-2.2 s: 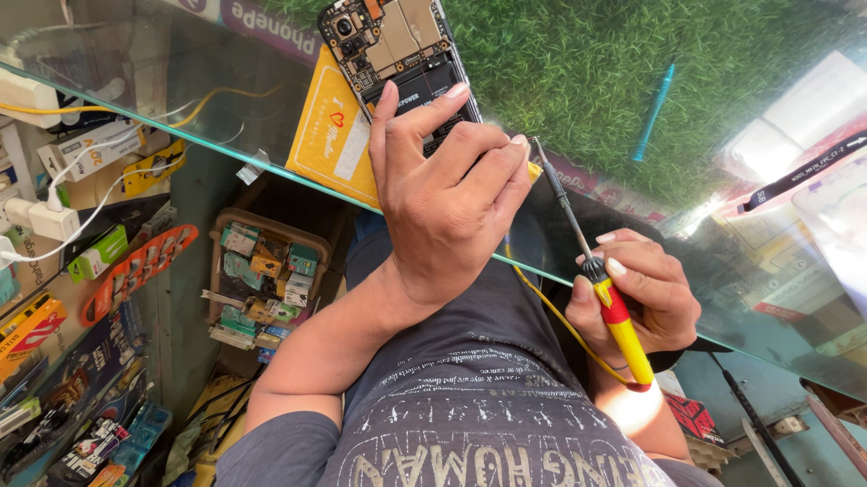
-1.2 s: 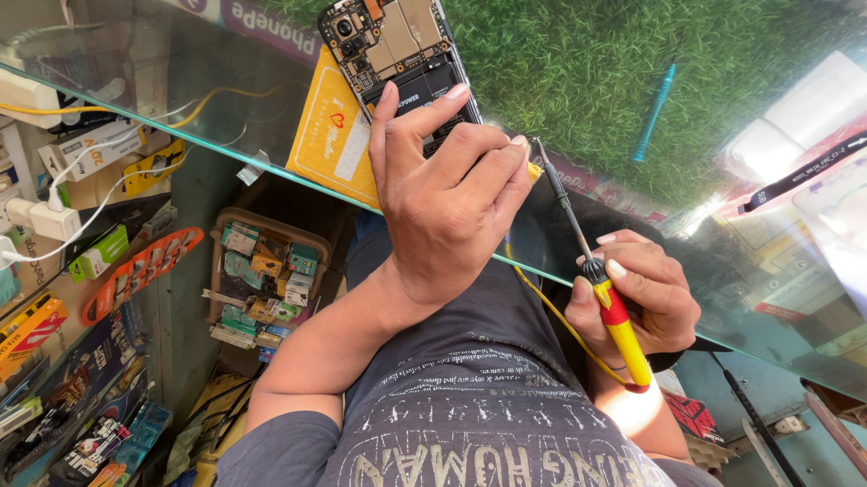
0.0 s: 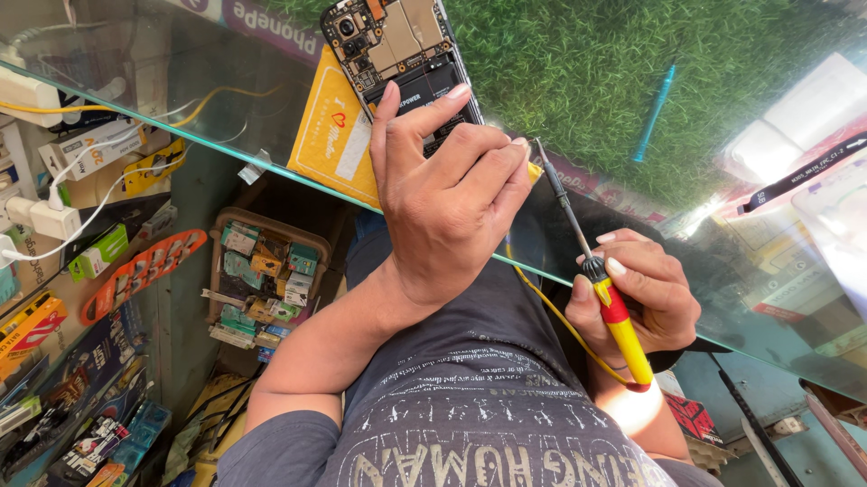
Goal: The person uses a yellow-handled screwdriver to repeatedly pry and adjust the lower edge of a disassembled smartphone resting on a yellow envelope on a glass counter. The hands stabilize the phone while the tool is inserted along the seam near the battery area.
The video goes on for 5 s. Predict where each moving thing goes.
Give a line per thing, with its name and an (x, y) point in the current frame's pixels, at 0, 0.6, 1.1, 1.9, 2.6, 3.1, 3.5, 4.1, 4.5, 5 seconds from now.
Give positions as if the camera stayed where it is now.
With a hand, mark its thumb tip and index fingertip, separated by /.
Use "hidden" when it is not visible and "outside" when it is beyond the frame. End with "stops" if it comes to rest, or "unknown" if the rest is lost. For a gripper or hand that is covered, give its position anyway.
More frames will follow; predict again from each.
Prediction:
yellow and red soldering iron: (596, 275) (601, 273) (605, 273) (631, 282) (701, 293) (698, 298) (739, 293) (750, 289) (754, 277) (743, 274)
opened smartphone with exposed battery: (412, 74) (413, 73) (413, 73) (426, 100) (445, 93) (450, 85) (445, 75) (446, 68) (449, 65) (451, 62)
left hand: (526, 160)/(523, 154) (527, 157)/(523, 152) (527, 158)/(523, 152) (484, 191)/(486, 190) (489, 198)/(486, 185) (486, 202)/(497, 178) (481, 195)/(497, 173) (486, 189)/(503, 166) (486, 189)/(500, 171) (489, 183)/(498, 174)
right hand: (575, 276)/(615, 267) (582, 277)/(625, 269) (587, 273)/(631, 267) (620, 294)/(662, 275) (694, 318)/(737, 279) (690, 318)/(743, 278) (734, 315)/(782, 271) (759, 308)/(790, 262) (777, 301)/(790, 247) (760, 297)/(766, 240)

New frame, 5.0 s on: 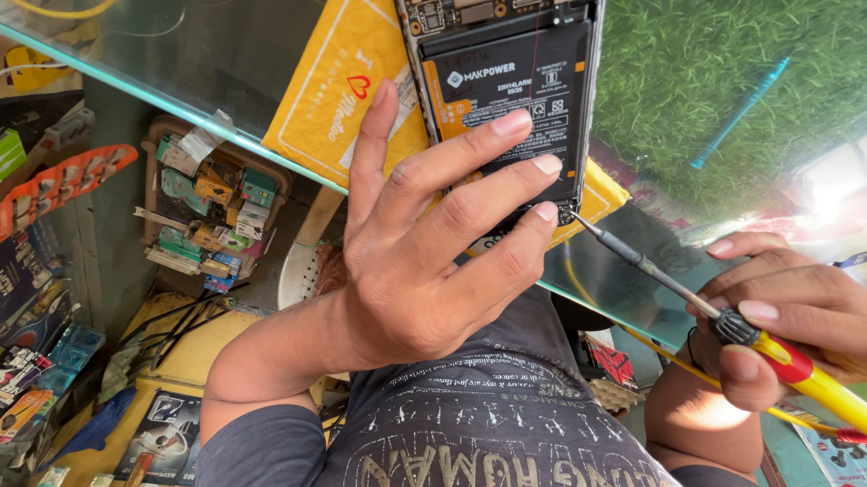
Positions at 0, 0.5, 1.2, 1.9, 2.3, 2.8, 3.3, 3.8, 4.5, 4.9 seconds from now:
yellow and red soldering iron: (734, 327) (735, 324) (734, 323) (730, 324) (731, 329) (791, 333) (760, 323) (748, 316) (755, 315) (716, 329)
right hand: (743, 351)/(766, 302) (744, 348)/(765, 299) (742, 343)/(764, 300) (739, 340)/(759, 303) (734, 348)/(766, 312) (768, 355)/(823, 315) (736, 334)/(788, 306) (727, 333)/(773, 296) (709, 322)/(791, 304) (702, 344)/(747, 330)

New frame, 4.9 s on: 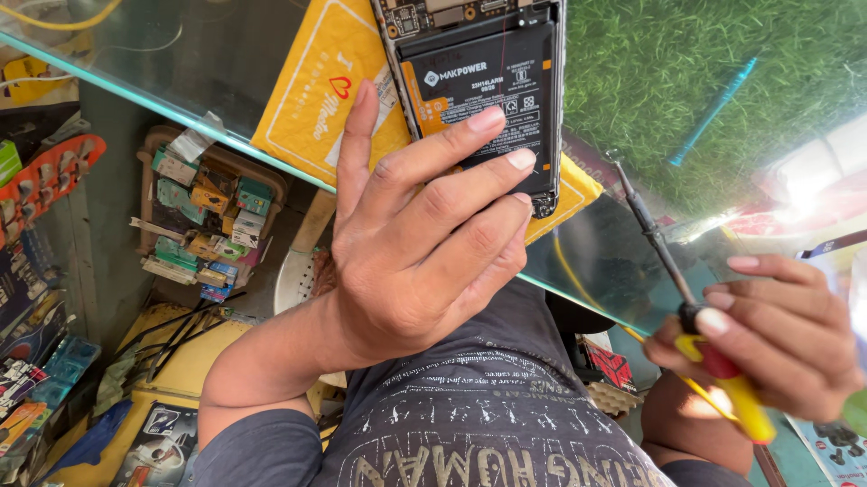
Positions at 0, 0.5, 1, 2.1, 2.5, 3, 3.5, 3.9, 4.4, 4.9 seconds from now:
yellow and red soldering iron: (696, 318) (760, 309) (750, 297) (776, 369) (714, 353) (727, 381) (724, 384) (726, 380) (723, 377) (721, 373)
opened smartphone with exposed battery: (477, 73) (480, 75) (481, 72) (449, 115) (433, 146) (433, 147) (433, 141) (437, 146) stops
left hand: (512, 221)/(519, 202) (508, 227)/(517, 208) (509, 229)/(517, 212) (457, 263)/(471, 243) (469, 266)/(464, 241) (481, 251)/(477, 261) (461, 252)/(468, 260) (467, 251)/(474, 258) (466, 252)/(473, 262) (474, 256)/(471, 269)
right hand: (684, 333)/(726, 318) (783, 344)/(781, 285) (779, 324)/(774, 270) (700, 398)/(711, 315) (626, 367)/(663, 334) (633, 394)/(672, 360) (628, 398)/(668, 371) (625, 392)/(669, 368) (625, 389)/(668, 365) (623, 386)/(664, 362)

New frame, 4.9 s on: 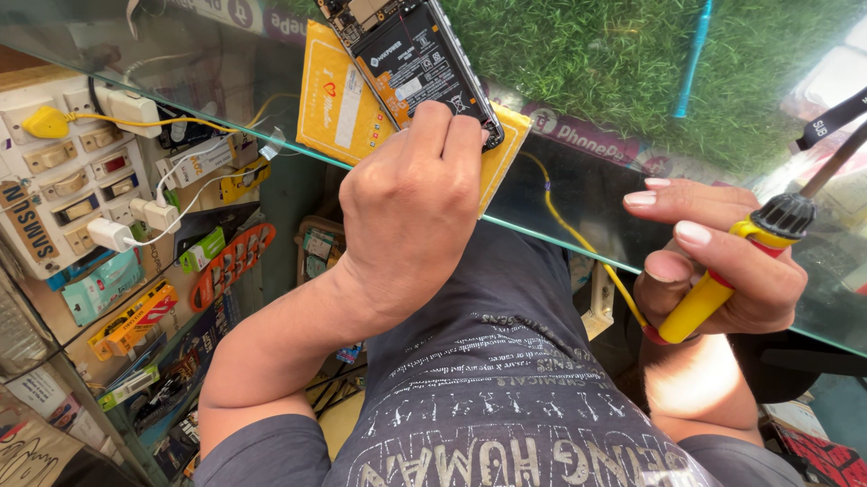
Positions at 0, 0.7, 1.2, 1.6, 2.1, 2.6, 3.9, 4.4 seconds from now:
yellow and red soldering iron: (780, 221) (776, 219) (749, 182) (740, 181) (804, 202) (797, 183) (803, 207) (779, 198)
opened smartphone with exposed battery: (408, 54) (405, 54) (387, 27) outside outside outside outside outside
left hand: (461, 148)/(456, 155) (455, 144)/(452, 160) (449, 106)/(445, 69) (442, 100)/(431, 55) (456, 90)/(458, 35) (447, 91)/(438, 41) (462, 92)/(455, 47) (469, 91)/(456, 47)
right hand: (653, 266)/(705, 232) (654, 265)/(705, 231) (643, 245)/(689, 201) (720, 315)/(746, 197) (807, 332)/outside (805, 311)/outside (853, 239)/(853, 170) (844, 220)/(819, 165)

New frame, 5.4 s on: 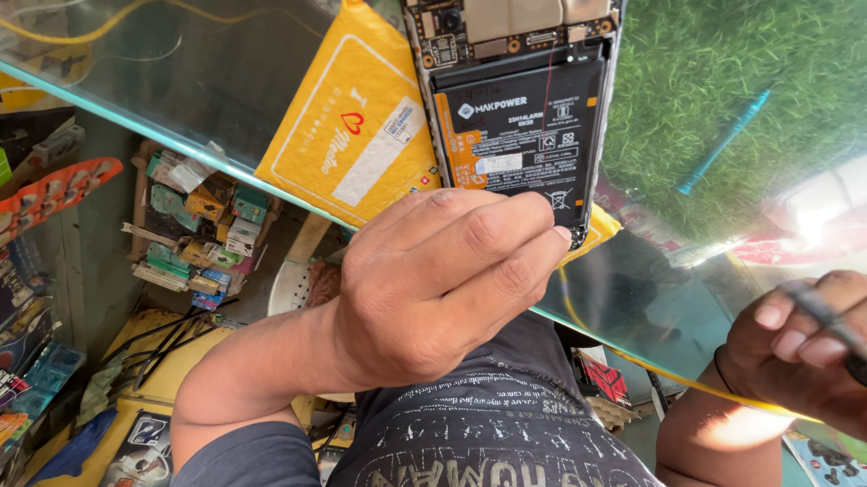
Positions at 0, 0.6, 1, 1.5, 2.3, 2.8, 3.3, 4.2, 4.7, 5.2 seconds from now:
yellow and red soldering iron: (843, 338) (774, 353) (769, 351) outside (771, 357) (760, 366) (769, 362) (779, 401) (777, 426) (765, 373)
opened smartphone with exposed battery: (512, 103) (514, 104) (514, 105) (496, 113) (444, 118) (446, 115) (444, 115) (444, 120) (452, 118) (494, 114)
left hand: (541, 262)/(555, 231) (540, 260)/(554, 233) (541, 261)/(554, 234) (544, 287)/(547, 276) (491, 315)/(495, 312) (484, 316)/(480, 312) (486, 316)/(478, 313) (496, 333)/(502, 316) (496, 321)/(496, 323) (520, 290)/(522, 269)
right hand: outside/(824, 356) (768, 379)/(807, 332) (765, 375)/(797, 334) (843, 479)/(794, 367) (535, 317)/(637, 372) (531, 333)/(619, 380) (545, 329)/(638, 380) (556, 341)/(646, 401) (567, 381)/(661, 410) outside/(833, 412)

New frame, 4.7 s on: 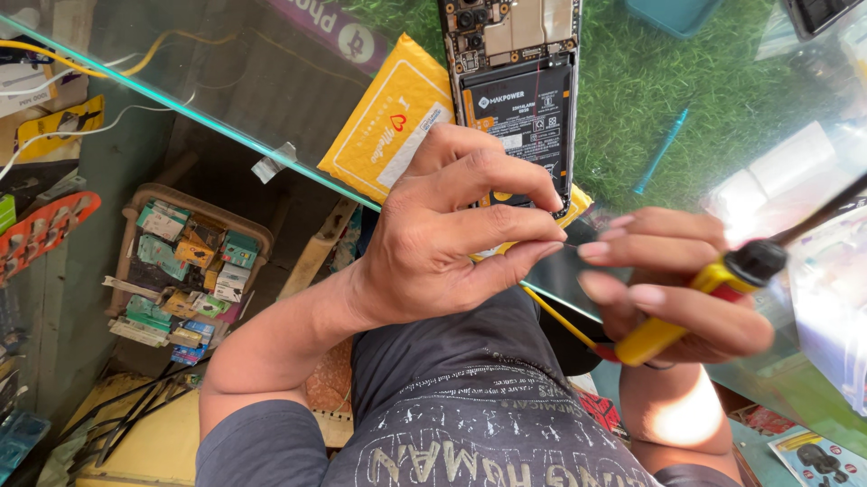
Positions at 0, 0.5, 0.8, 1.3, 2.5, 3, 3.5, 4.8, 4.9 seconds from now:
yellow and red soldering iron: (748, 266) (738, 297) (769, 299) (743, 312) (731, 305) stops
opened smartphone with exposed battery: (513, 92) (533, 96) (536, 93) (546, 87) (555, 86) stops
left hand: (545, 243)/(552, 230) (556, 225)/(560, 202) (558, 211)/(570, 192) (555, 195)/(574, 192) (548, 208)/(557, 218) (563, 205)/(557, 214) (561, 208)/(559, 209) (575, 210)/(576, 204) (579, 215)/(581, 201)
right hand: (602, 279)/(672, 283) (787, 406)/(791, 315) (761, 330)/(801, 295) (735, 332)/(776, 298) (731, 323)/(764, 292) stops

